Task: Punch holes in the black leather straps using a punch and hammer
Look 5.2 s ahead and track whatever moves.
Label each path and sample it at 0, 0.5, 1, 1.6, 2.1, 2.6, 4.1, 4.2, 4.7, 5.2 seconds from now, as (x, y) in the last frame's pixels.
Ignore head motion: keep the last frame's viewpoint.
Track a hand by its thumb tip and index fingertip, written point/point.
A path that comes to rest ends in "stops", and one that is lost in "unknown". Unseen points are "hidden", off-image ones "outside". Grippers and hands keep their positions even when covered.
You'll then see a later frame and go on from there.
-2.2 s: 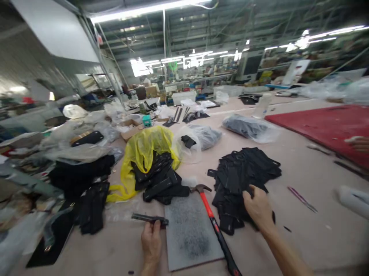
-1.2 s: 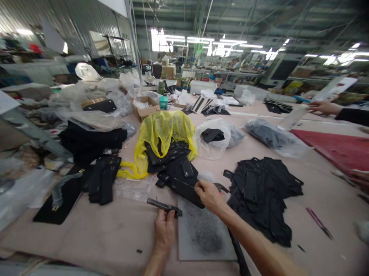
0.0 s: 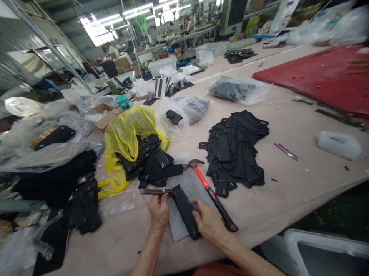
red-handled claw hammer: (210, 192) (210, 192) (210, 192) (210, 192) (210, 192) (210, 192) (212, 181) (205, 203) (224, 162) (223, 188)
metal hole punch: (157, 192) (150, 200) (155, 203) (159, 195) (161, 193) (163, 193) (172, 189) stops
black leather strap: (186, 211) (178, 206) (178, 201) (178, 209) (177, 210) (178, 210) (183, 218) stops
left hand: (165, 193)/(166, 190) (159, 200)/(159, 198) (164, 206)/(165, 204) (165, 196)/(167, 193) (167, 193)/(169, 189) (170, 192)/(172, 188) (171, 193)/(174, 191) stops
right hand: (197, 212)/(193, 205) (178, 192)/(179, 197) (183, 218)/(177, 200) (181, 229)/(176, 205) (179, 225)/(175, 200) (180, 224)/(176, 199) (212, 195)/(218, 199) (203, 206)/(217, 211) (213, 192)/(219, 198) (217, 188)/(225, 198)

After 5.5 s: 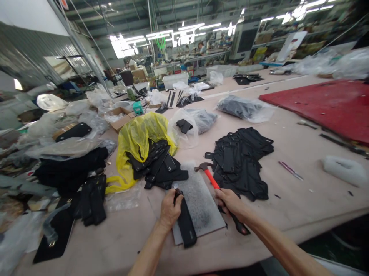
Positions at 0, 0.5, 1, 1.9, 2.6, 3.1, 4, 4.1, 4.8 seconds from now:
red-handled claw hammer: (220, 195) (214, 190) (214, 190) (214, 190) (214, 190) (214, 189) (221, 209) (227, 201) (225, 206)
metal hole punch: (176, 191) (175, 191) (162, 191) (173, 200) (178, 201) (181, 199) (185, 201) stops
black leather strap: (186, 222) (184, 222) (183, 218) (182, 195) stops
left hand: (180, 196)/(180, 192) (178, 192)/(179, 190) (171, 194)/(172, 193) (181, 202)/(182, 198) (184, 202)/(186, 199) (185, 202)/(188, 200) (184, 204)/(187, 203) stops
right hand: (216, 189)/(217, 199) (184, 224)/(182, 201) (188, 248)/(182, 211) (192, 209)/(186, 193) (191, 208)/(186, 193) (211, 189)/(211, 185) (221, 207)/(231, 215) (222, 206)/(232, 214) (219, 206)/(228, 214)

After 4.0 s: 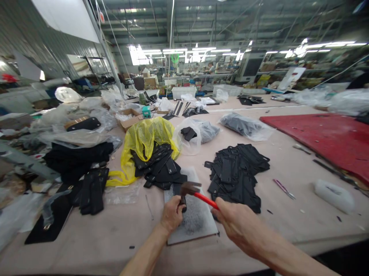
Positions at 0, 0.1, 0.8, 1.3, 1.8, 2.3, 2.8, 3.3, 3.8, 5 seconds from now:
red-handled claw hammer: (218, 207) (224, 200) (222, 206) (206, 193) (214, 200) stops
metal hole punch: (183, 202) (183, 201) (183, 202) (180, 199) (163, 190) (157, 197) (156, 197) (166, 202) (164, 203) (169, 190)
black leather strap: (179, 195) (179, 195) (179, 195) (179, 195) (179, 198) (177, 195) (194, 212) (231, 166) stops
black leather strap: (175, 179) (175, 179) (175, 179) (175, 179) (175, 179) (175, 179) (175, 179) (175, 179) (183, 190) (180, 217)
left hand: (181, 205)/(184, 204) (181, 205)/(184, 204) (181, 205)/(183, 206) (181, 204)/(184, 202) (174, 194)/(174, 194) (167, 197)/(168, 198) (165, 198)/(166, 199) (172, 203)/(174, 201) (170, 203)/(172, 202) (176, 193)/(178, 192)
right hand: (219, 204)/(226, 212) (220, 202)/(228, 210) (217, 204)/(223, 213) (200, 197)/(199, 193) (187, 211)/(185, 199) (181, 203)/(184, 193) (203, 214)/(204, 214) (192, 183)/(192, 177) (188, 190)/(185, 189) (188, 227)/(188, 210)

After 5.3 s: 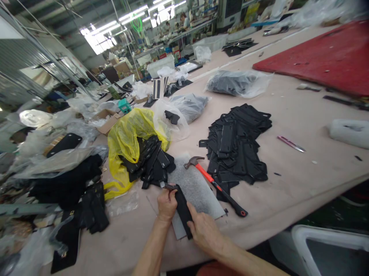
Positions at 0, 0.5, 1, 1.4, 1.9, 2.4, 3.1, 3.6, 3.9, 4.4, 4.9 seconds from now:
red-handled claw hammer: (214, 184) (211, 183) (216, 191) (202, 187) (204, 177) (218, 177) (233, 185) stops
metal hole punch: (168, 187) (170, 187) (173, 187) (173, 187) (174, 188) (172, 189) (170, 187) (161, 192) (159, 198) (160, 202) (163, 198)
black leather strap: (183, 211) (186, 216) (186, 216) (186, 216) (186, 216) (186, 216) (184, 214) (184, 213) (181, 204) (180, 197) (175, 189)
left hand: (173, 190)/(176, 187) (173, 190)/(175, 187) (173, 191)/(176, 189) (173, 191)/(175, 190) (173, 191)/(175, 190) (173, 191)/(175, 189) (172, 190)/(174, 186) (169, 193)/(171, 189) (167, 198)/(170, 194) (169, 204)/(172, 199) (172, 199)/(174, 194)
right hand: (191, 223)/(189, 204) (215, 189)/(214, 186) (206, 187)/(208, 192) (198, 190)/(209, 195) (194, 187)/(205, 193) (210, 178)/(218, 187) (183, 218)/(177, 203) (187, 225)/(179, 201) (188, 223)/(178, 201) (188, 218)/(179, 195) (184, 205)/(175, 186)

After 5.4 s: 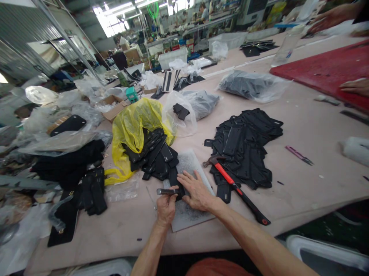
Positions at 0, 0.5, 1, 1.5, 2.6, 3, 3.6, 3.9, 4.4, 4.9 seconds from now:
red-handled claw hammer: (235, 186) (235, 186) (232, 183) (232, 195) (211, 208) (242, 192) (237, 193) stops
metal hole punch: (167, 192) (170, 192) (175, 188) (178, 188) (179, 193) (176, 188) (162, 181) (157, 182) (161, 186) (166, 188)
black leather strap: (175, 182) (175, 181) (175, 181) (175, 181) (175, 181) (175, 181) (174, 185) (175, 183) (237, 143) (250, 140)
left hand: (174, 193)/(177, 188) (176, 193)/(179, 189) (177, 193)/(180, 188) (178, 193)/(180, 191) (177, 193)/(180, 190) (177, 194)/(179, 189) (170, 186)/(172, 183) (164, 184)/(167, 183) (166, 189)/(170, 187) (169, 191)/(173, 189)

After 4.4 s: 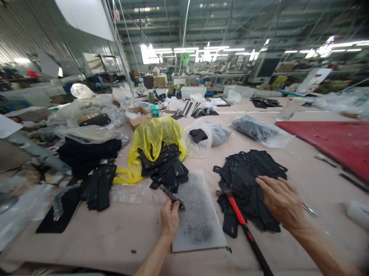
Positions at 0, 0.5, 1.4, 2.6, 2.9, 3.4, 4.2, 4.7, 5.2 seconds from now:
red-handled claw hammer: (243, 223) (243, 223) (243, 223) (243, 223) (243, 223) (243, 223) (249, 226) (228, 195) (274, 161)
metal hole punch: (172, 197) (176, 200) (172, 199) (172, 191) (178, 189) (180, 190) (186, 195) (188, 197) (188, 194)
black leather strap: (247, 176) (258, 177) (258, 177) (258, 177) (258, 177) (258, 177) (258, 177) (258, 177) hidden
black leather strap: (178, 169) (177, 173) (220, 231) (188, 222) (188, 223) (189, 223) (191, 228) stops
left hand: (177, 201)/(179, 201) (179, 203)/(182, 203) (177, 202)/(180, 201) (179, 196)/(180, 195) (184, 193)/(186, 192) (186, 194)/(187, 193) (186, 198)/(189, 197) stops
right hand: (264, 192)/(252, 183) (176, 173)/(183, 169) (229, 209)/(228, 214) (192, 222)/(187, 206) (191, 223)/(187, 208) (192, 222)/(189, 208) (238, 221)/(241, 225) (220, 194)/(228, 204) (239, 178)/(234, 189)

